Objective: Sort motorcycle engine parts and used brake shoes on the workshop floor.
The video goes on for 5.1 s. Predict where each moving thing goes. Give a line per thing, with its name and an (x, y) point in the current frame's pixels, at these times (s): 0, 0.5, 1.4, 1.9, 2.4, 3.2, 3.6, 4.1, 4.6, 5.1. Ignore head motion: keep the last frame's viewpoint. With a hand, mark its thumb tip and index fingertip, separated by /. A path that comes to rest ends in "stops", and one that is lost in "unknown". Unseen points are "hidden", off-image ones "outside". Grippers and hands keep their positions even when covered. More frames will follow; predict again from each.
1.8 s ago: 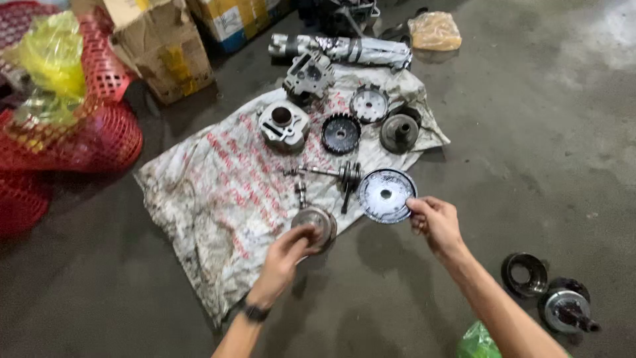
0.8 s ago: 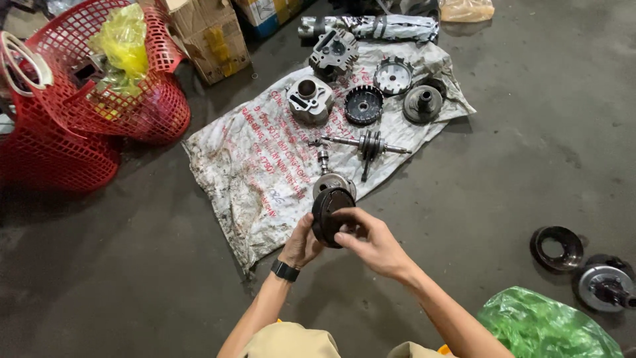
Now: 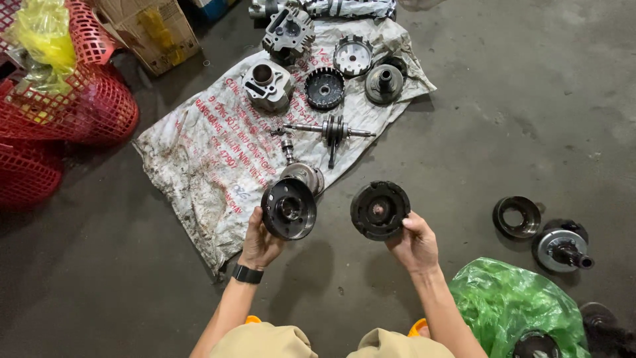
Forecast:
black clutch drum: (289, 209) (289, 212) (287, 215) (286, 216) (274, 214) (191, 205) stops
round black clutch shoe plate: (380, 210) (382, 231) (362, 221) (361, 214) (359, 220) (324, 249) (247, 234) (219, 170) stops
steel clutch bell with shaft: (303, 177) (303, 177) (303, 177) (303, 177) (303, 177) (303, 177) (303, 177) (303, 177) (271, 192) (331, 203)
left hand: (258, 208)/(280, 196) (259, 211)/(280, 201) (259, 217)/(281, 207) (258, 217)/(281, 208) (245, 213)/(268, 203) (240, 254)/(254, 251) (252, 276)/(262, 273) (245, 277)/(256, 276) (246, 272)/(257, 270) (250, 240)/(250, 233)
right hand: (405, 221)/(389, 199) (397, 227)/(389, 230) (386, 235)/(374, 216) (378, 235)/(372, 210) (378, 241)/(372, 214) (356, 252)/(350, 239) (265, 222)/(270, 219) (253, 180)/(270, 159) (278, 198)/(279, 182) (342, 186)/(328, 186)

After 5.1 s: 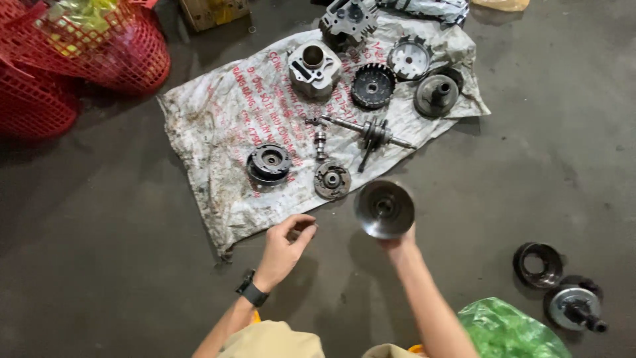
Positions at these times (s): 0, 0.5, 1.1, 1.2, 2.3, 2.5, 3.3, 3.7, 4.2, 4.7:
steel clutch bell with shaft: (384, 209) (375, 229) (351, 172) stops
steel clutch bell with shaft: (436, 95) (436, 95) (436, 95) (436, 95) (466, 142) (464, 164) (452, 129) (451, 83) (444, 83) (444, 83)
left hand: (312, 229)/(312, 221) (348, 255)/(354, 240) (303, 207)/(290, 187) (304, 205)/(289, 185) (298, 220)/(282, 196) (299, 219)/(281, 196) (299, 220)/(281, 196) (296, 215)/(283, 195) (298, 219)/(283, 197) (292, 218)/(282, 198)
right hand: (403, 196)/(387, 192) (394, 220)/(380, 212) (353, 182)/(369, 168) (381, 159)/(393, 153) (479, 150)/(469, 138) (470, 166)/(459, 153) (470, 132)/(466, 135) (443, 81)/(472, 65) (361, 94)/(410, 66) (373, 75)/(405, 70)

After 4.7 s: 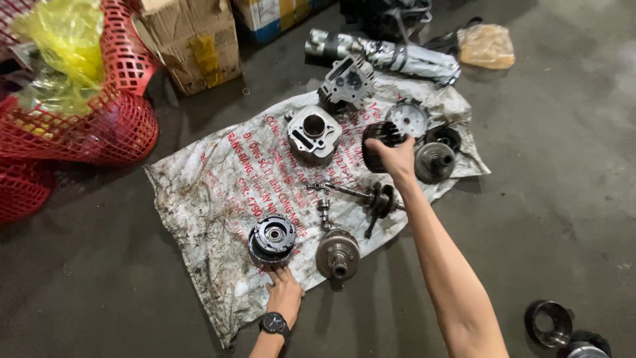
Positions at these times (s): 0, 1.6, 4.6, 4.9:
black toothed clutch basket: (383, 146) (367, 281) hidden hidden
left hand: (294, 287)/(282, 266) (358, 267)/(330, 214) outside outside
right hand: (371, 141)/(402, 132) (421, 270)/(415, 236) unknown

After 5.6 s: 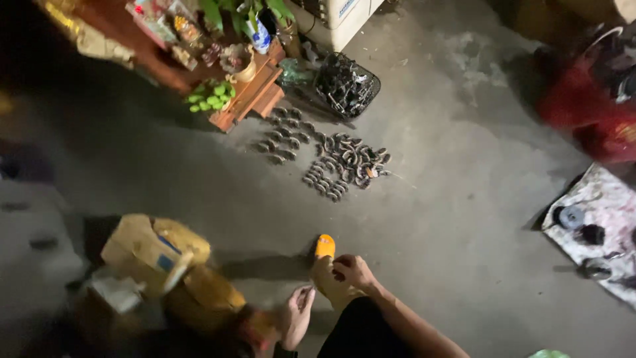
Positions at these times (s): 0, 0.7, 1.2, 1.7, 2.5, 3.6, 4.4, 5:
curved metal brake shoe: hidden hidden (285, 224) (285, 224) (285, 224) (292, 224) (302, 215) (297, 218)
left hand: (310, 290)/(313, 291) (270, 311)/(266, 312) (239, 270)/(238, 268) (278, 270)/(282, 270) (273, 266)/(273, 264) (272, 272)/(269, 249) (273, 271)/(268, 251) (271, 262)/(268, 251)
right hand: (334, 262)/(334, 265) (304, 280)/(305, 285) (341, 259)/(350, 257) (330, 250)/(337, 251) (319, 243)/(321, 239) (307, 228)/(304, 222) (318, 220)/(319, 209) (312, 220)/(315, 216)

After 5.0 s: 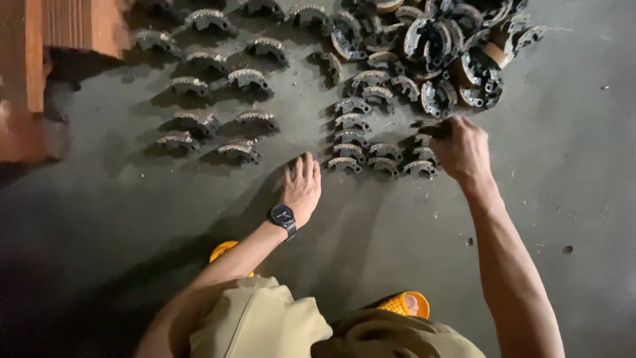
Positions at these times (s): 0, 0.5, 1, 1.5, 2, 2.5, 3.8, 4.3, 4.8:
curved metal brake shoe: (431, 127) (351, 134) (451, 131) (484, 169) (497, 168) stops
curved metal brake shoe: (431, 131) (440, 132) (449, 133) (483, 172) hidden hidden hidden hidden hidden
curved metal brake shoe: (350, 136) (350, 136) (448, 136) (479, 174) hidden hidden hidden hidden hidden
left hand: (310, 183)/(311, 160) (310, 187)/(313, 162) (306, 185)/(309, 160) (308, 199)/(316, 156) (307, 197)/(315, 154) (308, 198)/(316, 154) (314, 184)/(319, 158) stops
right hand: (434, 137)/(443, 130) (357, 148)/(360, 126) (448, 139)/(453, 129) (479, 181)/(495, 164) (498, 175)/(540, 156) (429, 196)/(430, 187) (381, 186)/(386, 181) (367, 163)/(370, 153) (361, 157)/(363, 144)

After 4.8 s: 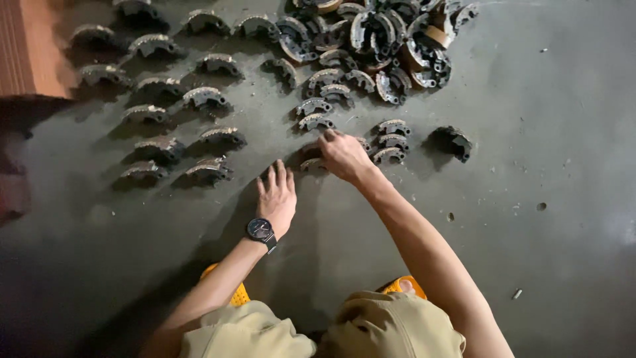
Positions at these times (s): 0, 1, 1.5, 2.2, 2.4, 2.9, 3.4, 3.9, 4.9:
curved metal brake shoe: (314, 148) (387, 133) (410, 167) (404, 179) stops
curved metal brake shoe: (393, 140) (393, 140) (411, 171) (404, 182) stops
curved metal brake shoe: (389, 154) (389, 154) (389, 154) (389, 154) (389, 154) (389, 154) (388, 148) (394, 121) (394, 121)
right hand: (323, 155)/(322, 141) (399, 136)/(400, 121) (411, 178)/(421, 168) (419, 169)/(425, 159) (417, 165)/(420, 156) (411, 164)/(411, 157) (395, 162)/(396, 135) (403, 130)/(415, 102) (345, 209)/(342, 202)

